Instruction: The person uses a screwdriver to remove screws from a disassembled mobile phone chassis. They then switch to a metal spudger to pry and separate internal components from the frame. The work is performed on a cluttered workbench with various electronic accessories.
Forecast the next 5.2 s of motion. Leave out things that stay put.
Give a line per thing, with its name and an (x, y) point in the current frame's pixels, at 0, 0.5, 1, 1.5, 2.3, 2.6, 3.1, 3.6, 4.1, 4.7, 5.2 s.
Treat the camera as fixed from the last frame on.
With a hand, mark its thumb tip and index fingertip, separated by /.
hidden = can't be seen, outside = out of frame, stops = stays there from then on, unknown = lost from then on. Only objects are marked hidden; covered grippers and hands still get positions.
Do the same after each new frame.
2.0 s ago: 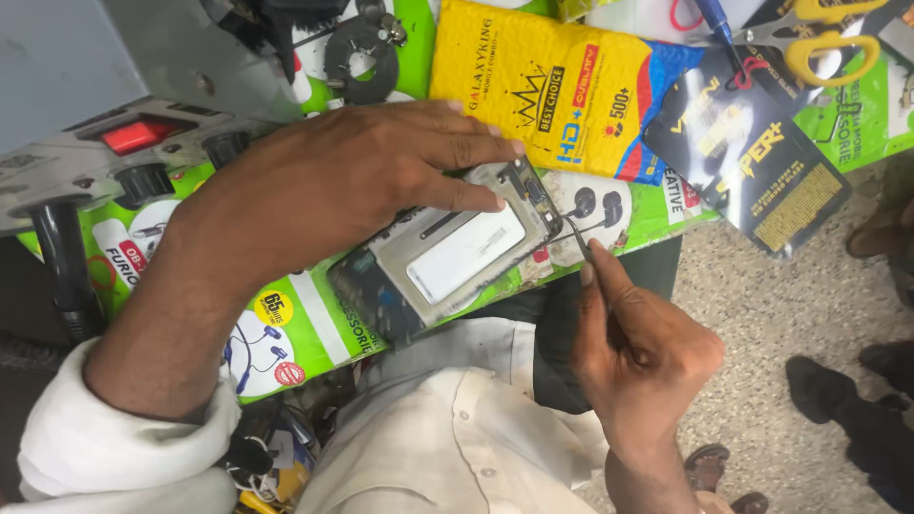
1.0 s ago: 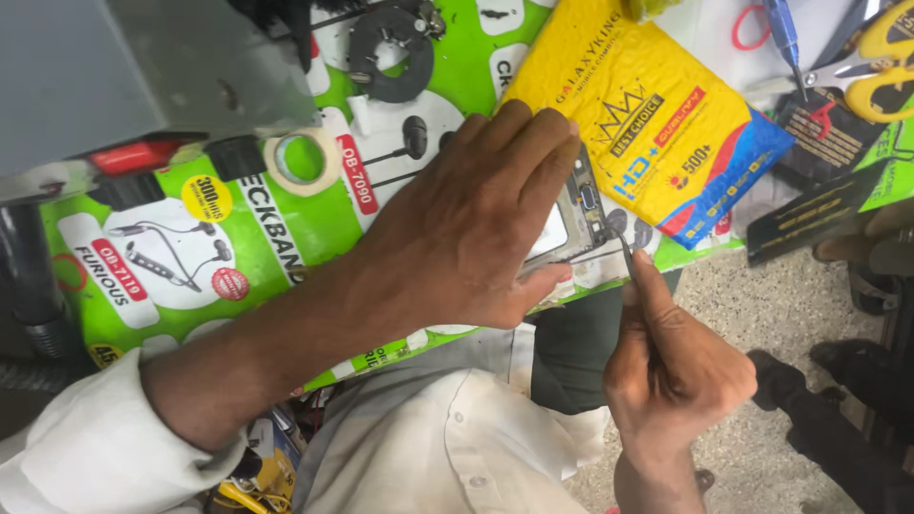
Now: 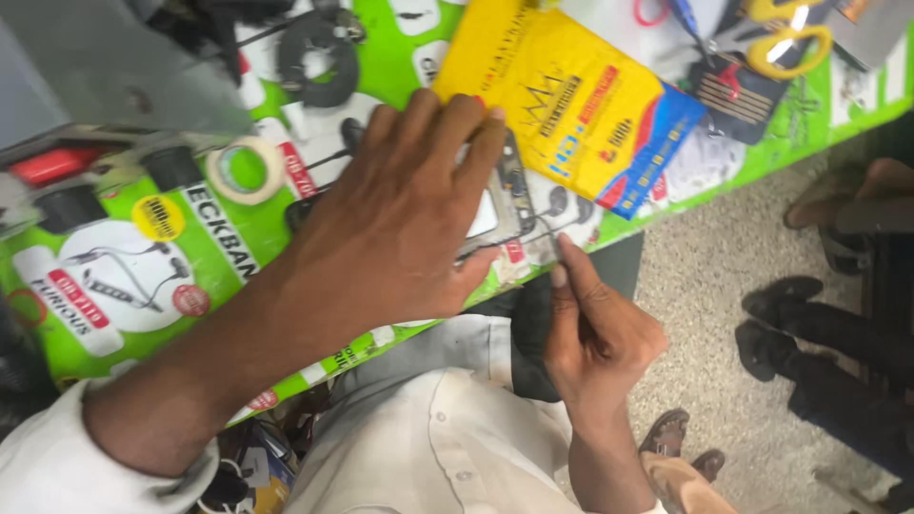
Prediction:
disassembled phone chassis: (414, 207) (419, 213) (424, 216) (433, 216) stops
curved metal tweezers: (560, 257) (574, 265) (570, 262) (575, 261) (581, 259) (579, 256) (580, 257) (576, 255) (576, 248) stops
left hand: (486, 261)/(491, 126) (483, 269)/(517, 136) (490, 269)/(513, 131) (509, 270)/(498, 150) (508, 272)/(499, 155) (508, 267)/(499, 157) (510, 270)/(503, 162) (512, 271)/(499, 169) stops
right hand: (564, 272)/(572, 242) (576, 280)/(591, 255) (571, 276)/(586, 250) (575, 273)/(592, 248) (582, 269)/(598, 246) (579, 274)/(597, 251) (580, 269)/(594, 248) (577, 269)/(593, 246) (574, 264)/(589, 239) stops

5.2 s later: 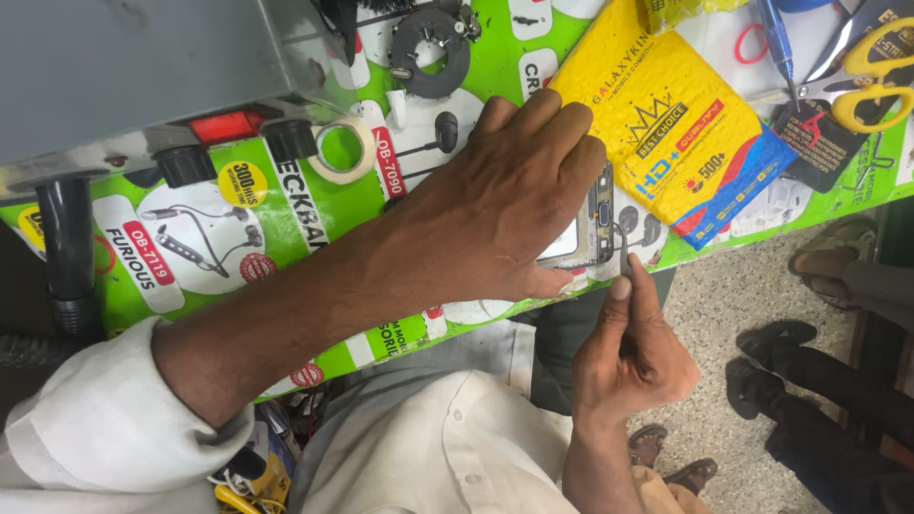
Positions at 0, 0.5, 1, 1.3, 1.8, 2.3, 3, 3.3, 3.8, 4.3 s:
curved metal tweezers: (626, 264) (625, 259) (626, 246) (628, 244) (625, 270) (627, 249) (625, 234) (622, 229) (628, 241) (631, 238)
left hand: (561, 278)/(571, 182) (560, 283)/(576, 178) (555, 286)/(570, 186) (559, 281)/(570, 184) (557, 285)/(568, 187) (560, 280)/(572, 183) (546, 280)/(591, 190) (541, 272)/(626, 139) (517, 274)/(617, 174) (506, 272)/(582, 198)
right hand: (622, 277)/(641, 259) (625, 268)/(641, 245) (622, 258)/(639, 227) (625, 260)/(643, 230) (625, 284)/(643, 257) (623, 260)/(642, 228) (623, 263)/(638, 230) (622, 253)/(636, 218) (626, 262)/(643, 230) (631, 244)/(647, 216)

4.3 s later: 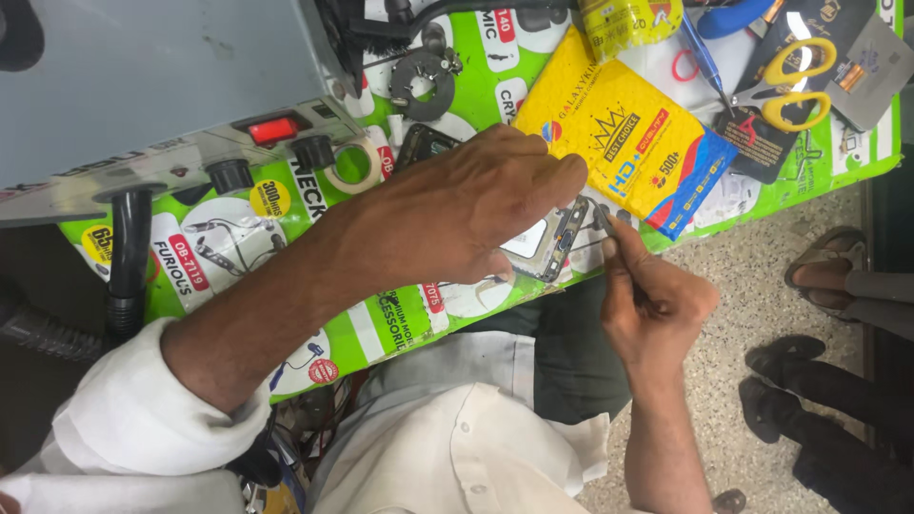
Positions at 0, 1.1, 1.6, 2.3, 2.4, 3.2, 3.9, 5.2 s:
disassembled phone chassis: (488, 204) (492, 196) (511, 191) (511, 199) (510, 196) (513, 203) (512, 206) (505, 221)
curved metal tweezers: (611, 238) (591, 255) (609, 268) (598, 244) (599, 242) (595, 249) (581, 223) (569, 195)
left hand: (500, 271)/(558, 197) (487, 243)/(562, 209) (543, 271)/(540, 206) (547, 255)/(534, 229) (547, 256)/(531, 232) (545, 249)/(525, 238) (528, 228)/(517, 231) (505, 248)/(531, 201)
right hand: (612, 244)/(623, 217) (603, 289)/(597, 245) (613, 284)/(622, 255) (606, 269)/(619, 243) (602, 261)/(617, 236) (598, 267)/(610, 236) (595, 242)/(595, 196) (574, 220)/(567, 173)

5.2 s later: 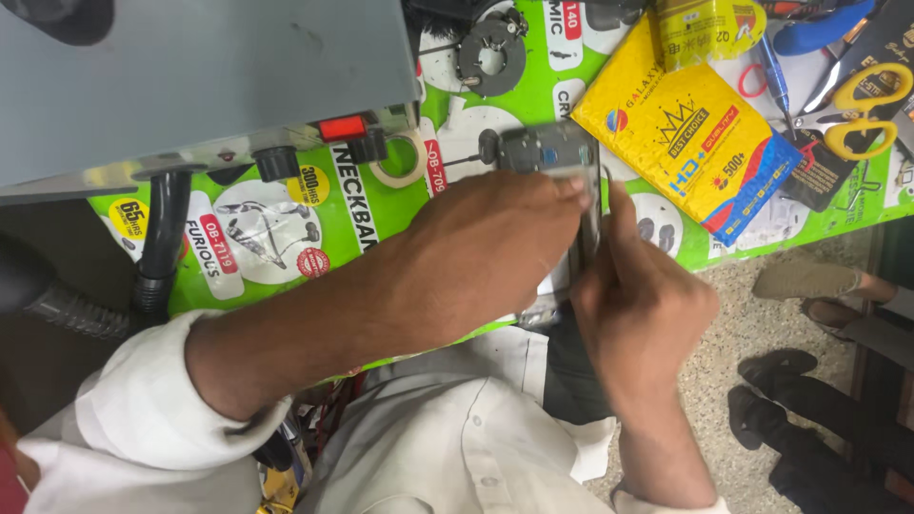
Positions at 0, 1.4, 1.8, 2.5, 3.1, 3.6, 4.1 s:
disassembled phone chassis: (543, 226) (537, 248) (538, 247) (543, 244) (557, 228) (568, 235) (569, 234)
curved metal tweezers: (611, 204) (606, 222) (606, 227) (605, 267) (634, 276) (648, 322) (650, 303)
left hand: (540, 253)/(571, 207) (531, 287)/(534, 268) (528, 290)/(531, 269) (532, 282)/(533, 264) (528, 252)/(540, 232) (552, 240)/(557, 220) (542, 243)/(551, 214)
right hand: (613, 230)/(612, 182) (606, 258)/(618, 211) (608, 255)/(619, 212) (607, 311)/(615, 271) (634, 298)/(647, 265) (649, 335)/(660, 305) (653, 317)/(671, 293)

